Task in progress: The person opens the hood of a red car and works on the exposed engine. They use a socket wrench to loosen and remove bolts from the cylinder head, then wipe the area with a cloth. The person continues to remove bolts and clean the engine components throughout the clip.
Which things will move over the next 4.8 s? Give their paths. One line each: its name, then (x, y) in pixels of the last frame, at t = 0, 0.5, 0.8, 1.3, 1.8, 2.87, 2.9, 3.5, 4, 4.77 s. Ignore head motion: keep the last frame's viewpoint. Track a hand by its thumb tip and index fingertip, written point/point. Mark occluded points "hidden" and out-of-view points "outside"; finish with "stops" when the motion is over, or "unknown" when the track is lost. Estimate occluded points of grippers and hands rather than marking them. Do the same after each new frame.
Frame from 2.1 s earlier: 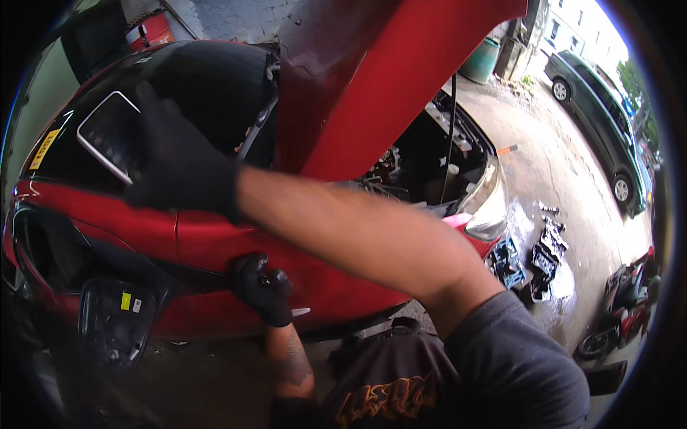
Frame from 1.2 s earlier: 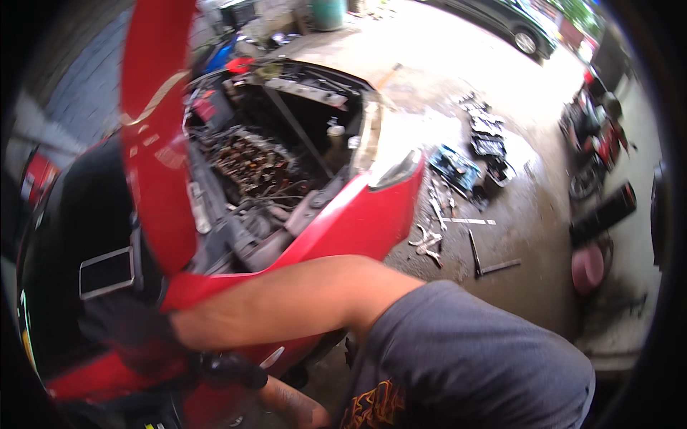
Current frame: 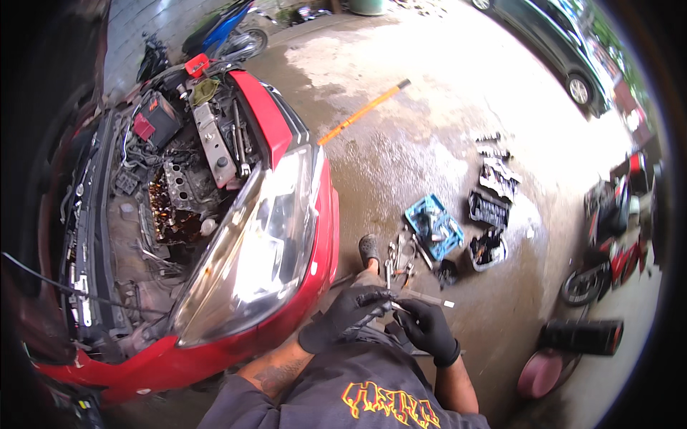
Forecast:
slim steel driver bit: (393, 307) (370, 126) (312, 104) (243, 79) (145, 164) (147, 209) (146, 209) hidden hidden hidden
left hand: (385, 306)/(393, 296) (362, 134)/(365, 126) (305, 112)/(301, 107) (243, 140)/(230, 145) (267, 189)/(265, 210) (258, 203)/(256, 222) (259, 203)/(257, 222) (264, 202)/(264, 221) (266, 201)/(265, 220) (277, 194)/(274, 214)
right hand: (401, 315)/(396, 304) (384, 119)/(378, 118) (320, 92)/(315, 99) (241, 71)/(240, 75) (142, 158)/(136, 164) (146, 202)/(144, 207) (146, 203)/(145, 207) (162, 239)/(163, 241) (165, 242)/(166, 246) (170, 243)/(170, 246)

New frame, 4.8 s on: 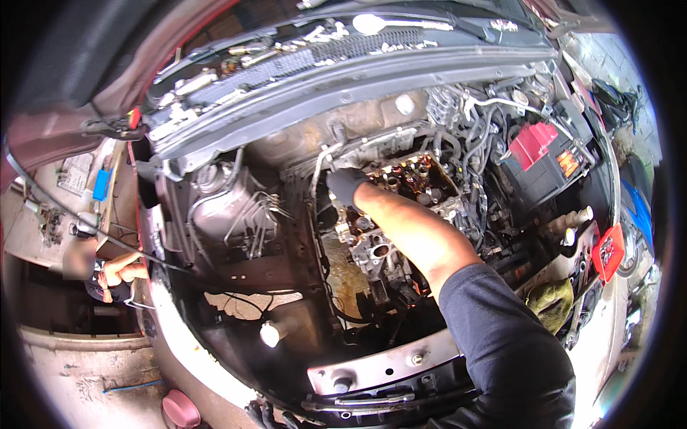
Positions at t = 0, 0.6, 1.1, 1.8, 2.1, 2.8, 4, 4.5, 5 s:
left hand: (284, 414)/(265, 404) (294, 406)/(271, 396) (313, 413)/(300, 404) (302, 425)/(277, 423) outside outside (158, 315)/(160, 318) (133, 237)/(135, 234) (115, 196)/(115, 197)
right hand: (338, 191)/(338, 188) (515, 367)/(521, 344) outside outside outside outside (178, 246)/(181, 245) (194, 217)/(195, 219) (156, 147)/(158, 148)

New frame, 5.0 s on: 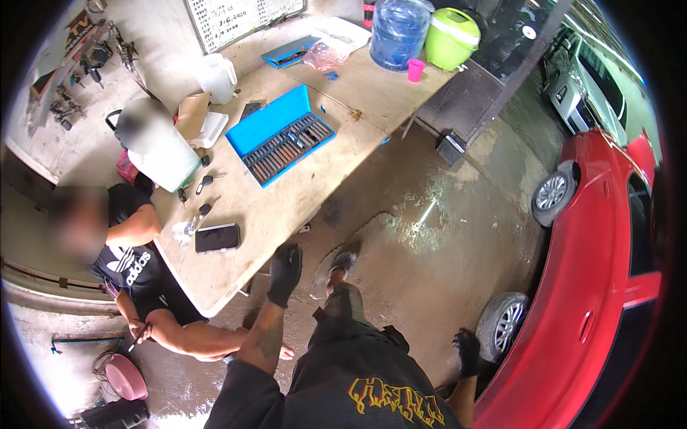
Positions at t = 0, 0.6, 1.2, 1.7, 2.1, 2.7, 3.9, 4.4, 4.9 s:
short chrome bit socket: (297, 140) (297, 147) (296, 152) (293, 132) (308, 113) (444, 194) outside outside outside
left hand: (298, 252)/(294, 247) (297, 153)/(295, 140) (292, 152)/(284, 144) (289, 141)/(287, 139) (295, 123)/(307, 119) (430, 223)/(437, 217) outside outside unknown
right hand: (461, 334)/(458, 331) (437, 349)/(435, 349) (436, 324)/(434, 326) (420, 344)/(418, 348) (430, 322)/(428, 323) (433, 267)/(448, 254) outside (283, 410)/(280, 411) outside

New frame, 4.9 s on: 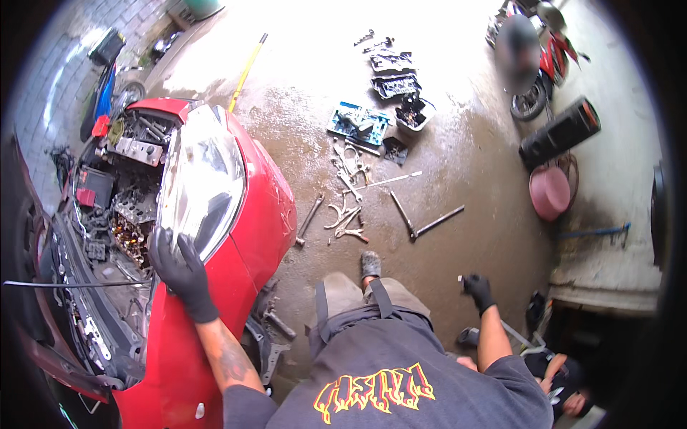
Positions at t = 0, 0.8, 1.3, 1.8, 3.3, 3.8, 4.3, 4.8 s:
short chrome bit socket: (460, 279) (246, 90) (122, 141) (126, 259) hidden hidden hidden hidden
left hand: (183, 237)/(168, 230) (174, 245)/(155, 265) (185, 219)/(178, 246) (193, 193)/(189, 218) (202, 190)/(203, 212) (203, 191)/(207, 215) (201, 189)/(215, 211) (199, 193)/(201, 217)
right hand: (463, 282)/(463, 285) (249, 88)/(245, 90) (127, 138)/(120, 147) (127, 256)/(127, 255) (143, 265)/(142, 261) (138, 265)/(139, 260) (142, 262)/(144, 257) (136, 262)/(124, 266)

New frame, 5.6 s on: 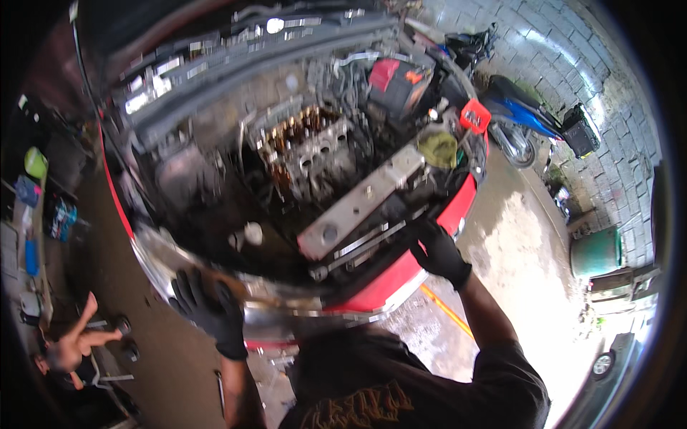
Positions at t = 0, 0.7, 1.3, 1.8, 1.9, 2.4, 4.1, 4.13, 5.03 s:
long steel breaker bar: (370, 246) (364, 242) (338, 160) (290, 140) (290, 141) (288, 145) (317, 136) (316, 136) (316, 129)
left hand: (217, 283)/(195, 269) (328, 270)/(315, 263) (275, 151)/(276, 147) (264, 123)/(269, 124) (263, 124)/(269, 127) (266, 121)/(272, 126) (273, 118)/(273, 127) stops
right hand: (413, 243)/(404, 229) (401, 223)/(393, 214) (389, 185)/(374, 171) (317, 157)/(309, 147) (315, 157)/(306, 148) (311, 164)/(300, 155) (360, 148)/(362, 145) (362, 148)/(364, 145) (360, 135)/(364, 130)

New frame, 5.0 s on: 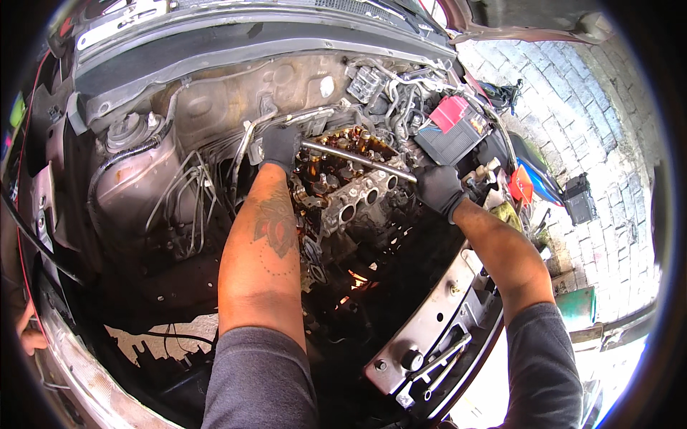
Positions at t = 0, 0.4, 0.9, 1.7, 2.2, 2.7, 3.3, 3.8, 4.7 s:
long steel breaker bar: (361, 161) (359, 159) (356, 163) (339, 181) (346, 176) (352, 172) stops
left hand: (293, 125)/(292, 135) (288, 124)/(285, 136) (288, 123)/(290, 131) (272, 130)/(274, 132) (280, 130)/(283, 132) (288, 126)/(290, 131) (292, 124)/(289, 138) stops
right hand: (415, 184)/(422, 179) (412, 180)/(420, 172) (412, 188)/(419, 183) (393, 215)/(401, 207) (405, 205)/(406, 205) (401, 202)/(407, 198) stops

